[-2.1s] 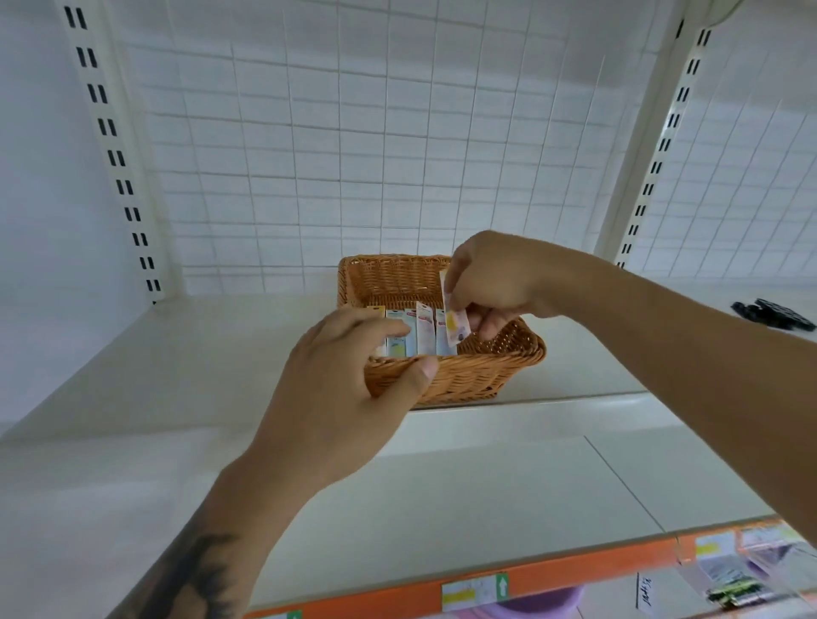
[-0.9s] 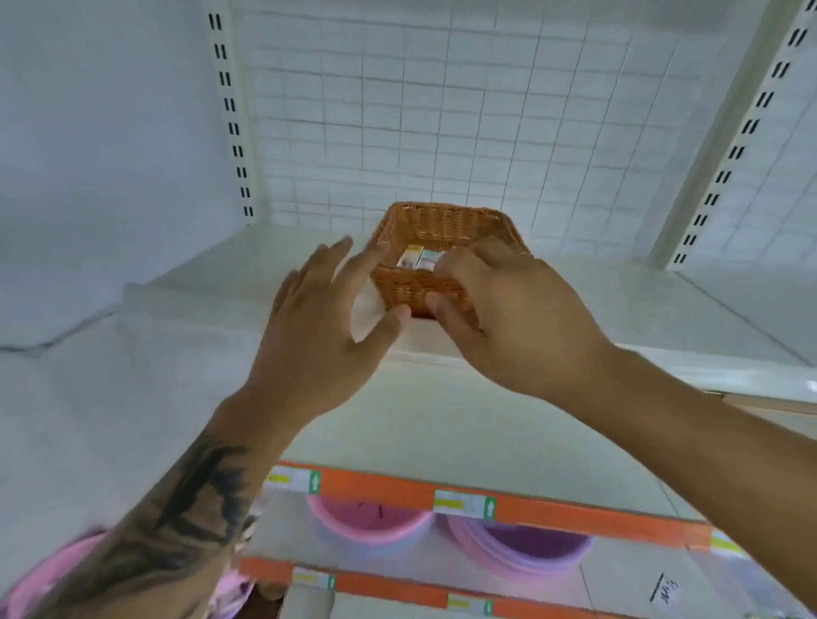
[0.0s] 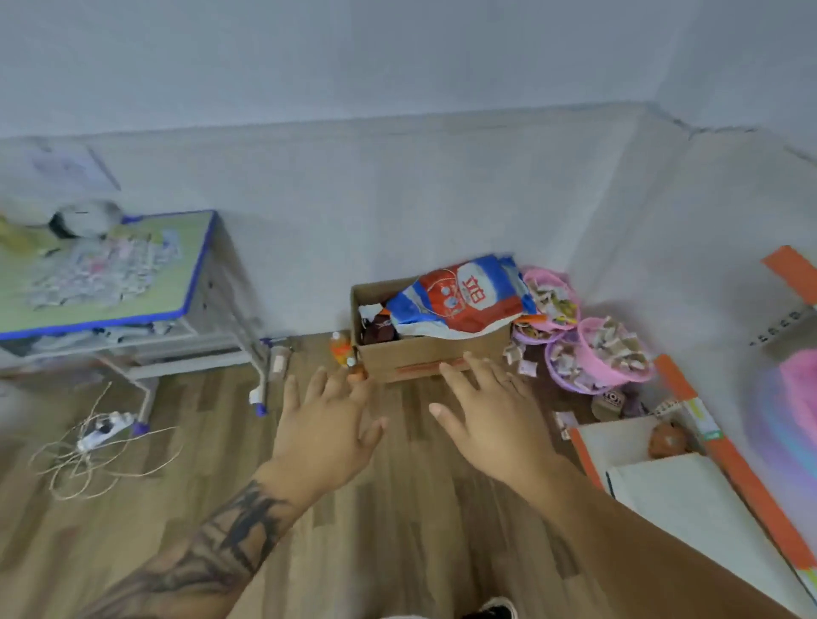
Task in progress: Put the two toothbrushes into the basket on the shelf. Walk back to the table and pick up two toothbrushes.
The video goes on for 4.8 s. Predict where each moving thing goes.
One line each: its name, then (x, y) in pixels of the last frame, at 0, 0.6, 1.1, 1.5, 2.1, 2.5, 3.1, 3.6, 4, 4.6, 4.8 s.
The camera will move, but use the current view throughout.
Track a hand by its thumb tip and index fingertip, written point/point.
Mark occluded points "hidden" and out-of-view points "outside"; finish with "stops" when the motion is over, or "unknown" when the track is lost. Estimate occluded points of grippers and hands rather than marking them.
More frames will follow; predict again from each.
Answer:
white toothbrush pack: hidden hidden hidden hidden (115, 242) (125, 250) (61, 229) (65, 247) (81, 241) (131, 305) (158, 344)
yellow toothbrush pack with purple footprint: hidden hidden hidden hidden (140, 244) (140, 244) (140, 244) (148, 252) (116, 225) (155, 331) (170, 393)
left hand: (386, 418)/(374, 379) (50, 442)/(47, 411) (31, 336)/(26, 322) (49, 282)/(42, 276) (77, 261)/(85, 255) (81, 249)/(92, 247) (74, 226)/(75, 232) (79, 242)/(83, 244) (90, 238)/(93, 236) (147, 304)/(156, 304) (172, 353)/(173, 351)
right hand: (434, 400)/(443, 361) (77, 433)/(105, 391) (48, 327)/(67, 306) (74, 277)/(89, 264) (102, 256)/(123, 254) (128, 263)/(131, 265) (68, 229)/(76, 236) (144, 254)/(150, 257) (97, 219)/(112, 228) (132, 331)/(123, 336) (149, 393)/(124, 397)

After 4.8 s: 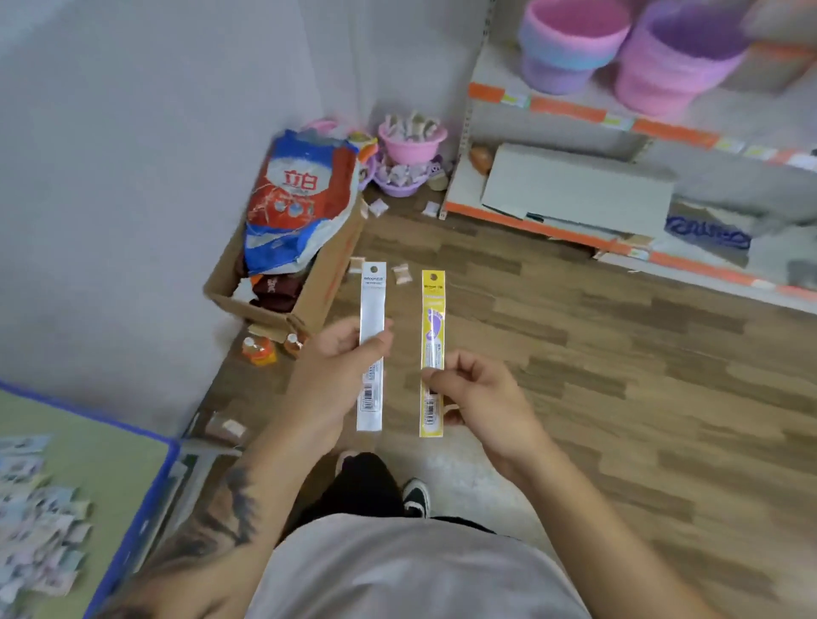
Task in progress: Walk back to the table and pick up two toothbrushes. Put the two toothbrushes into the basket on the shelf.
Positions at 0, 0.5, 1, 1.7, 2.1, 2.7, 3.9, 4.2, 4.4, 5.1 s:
white toothbrush pack: (371, 347) (552, 217) (622, 64) outside outside outside outside outside outside outside
yellow toothbrush pack with purple footprint: (433, 354) (596, 207) (658, 61) outside outside outside outside stops
left hand: (390, 335)/(397, 325) (571, 206)/(571, 205) (637, 56)/(637, 65) outside outside outside outside outside outside outside
right hand: (424, 376)/(435, 387) (590, 212)/(597, 223) (666, 55)/(651, 65) outside outside outside outside outside outside outside

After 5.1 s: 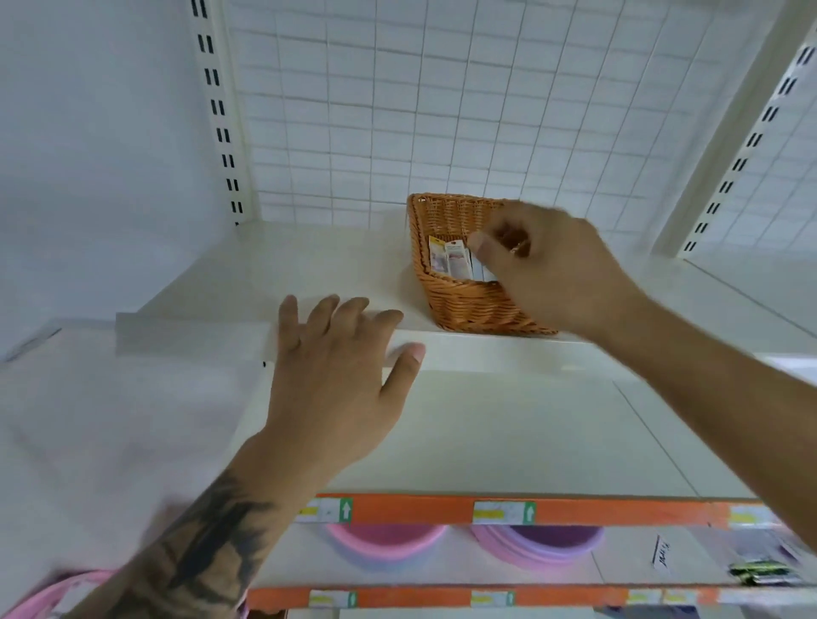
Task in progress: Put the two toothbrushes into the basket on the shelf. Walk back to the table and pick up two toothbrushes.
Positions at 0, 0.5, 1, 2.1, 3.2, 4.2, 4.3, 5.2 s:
left hand: (413, 344)/(392, 323) outside unknown
right hand: (473, 237)/(481, 250) outside unknown

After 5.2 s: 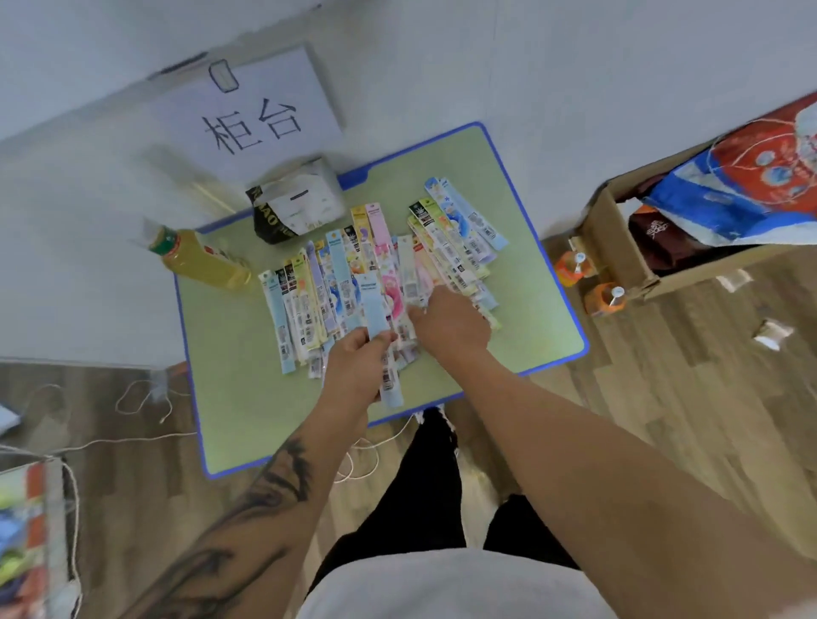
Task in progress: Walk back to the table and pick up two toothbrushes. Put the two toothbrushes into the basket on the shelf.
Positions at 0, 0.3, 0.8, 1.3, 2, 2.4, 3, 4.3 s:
light blue toothbrush pack: (379, 338) (363, 327) (588, 330) outside outside hidden hidden hidden
pale green toothbrush pack: (410, 281) (407, 282) (643, 329) outside hidden hidden hidden hidden
left hand: (387, 333)/(398, 337) (370, 322)/(380, 325) (596, 323)/(614, 335) outside outside unknown
right hand: (414, 302)/(433, 306) (422, 310)/(423, 305) (634, 349)/(624, 343) outside outside unknown

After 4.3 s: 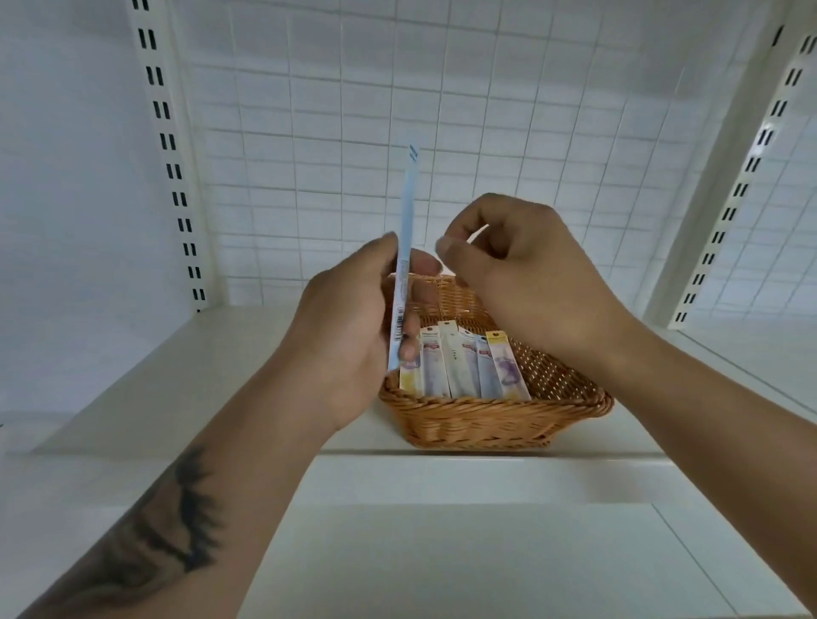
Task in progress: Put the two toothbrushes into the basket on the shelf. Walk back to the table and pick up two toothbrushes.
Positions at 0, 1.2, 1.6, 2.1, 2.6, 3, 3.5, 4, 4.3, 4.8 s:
light blue toothbrush pack: (402, 258) (454, 348) (480, 395) hidden hidden hidden hidden hidden hidden hidden
left hand: (400, 242)/(440, 275) (441, 425)/(446, 366) (369, 580)/(348, 454) unknown
right hand: (446, 237)/(449, 252) (473, 353)/(460, 352) (443, 547)/(431, 473) unknown

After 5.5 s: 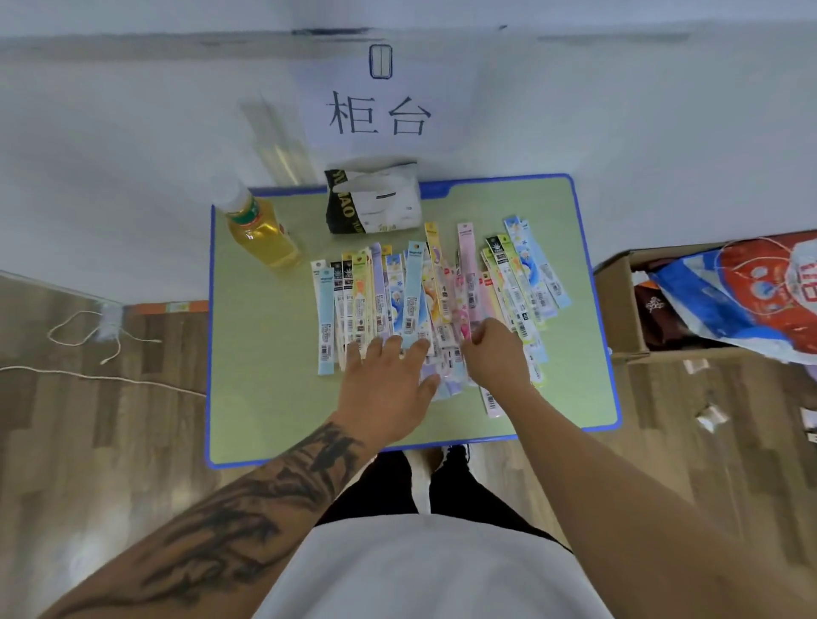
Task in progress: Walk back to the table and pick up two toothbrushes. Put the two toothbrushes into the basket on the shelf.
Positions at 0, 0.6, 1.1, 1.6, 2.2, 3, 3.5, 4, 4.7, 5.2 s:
pink cartoon toothbrush pack: (461, 319) (512, 337) (419, 383) (412, 414) (566, 491) outside outside outside hidden hidden
black and white toothbrush pack: hidden (474, 306) (474, 303) (495, 312) (642, 550) outside outside outside hidden hidden
left hand: (435, 373)/(424, 336) (470, 369)/(450, 356) (422, 366)/(435, 380) (418, 396)/(431, 408) (576, 502)/(591, 504) outside outside outside unknown
right hand: (471, 341)/(475, 345) (512, 355)/(505, 365) (488, 313)/(496, 314) (491, 325)/(502, 336) (621, 543)/(618, 545) outside outside outside unknown

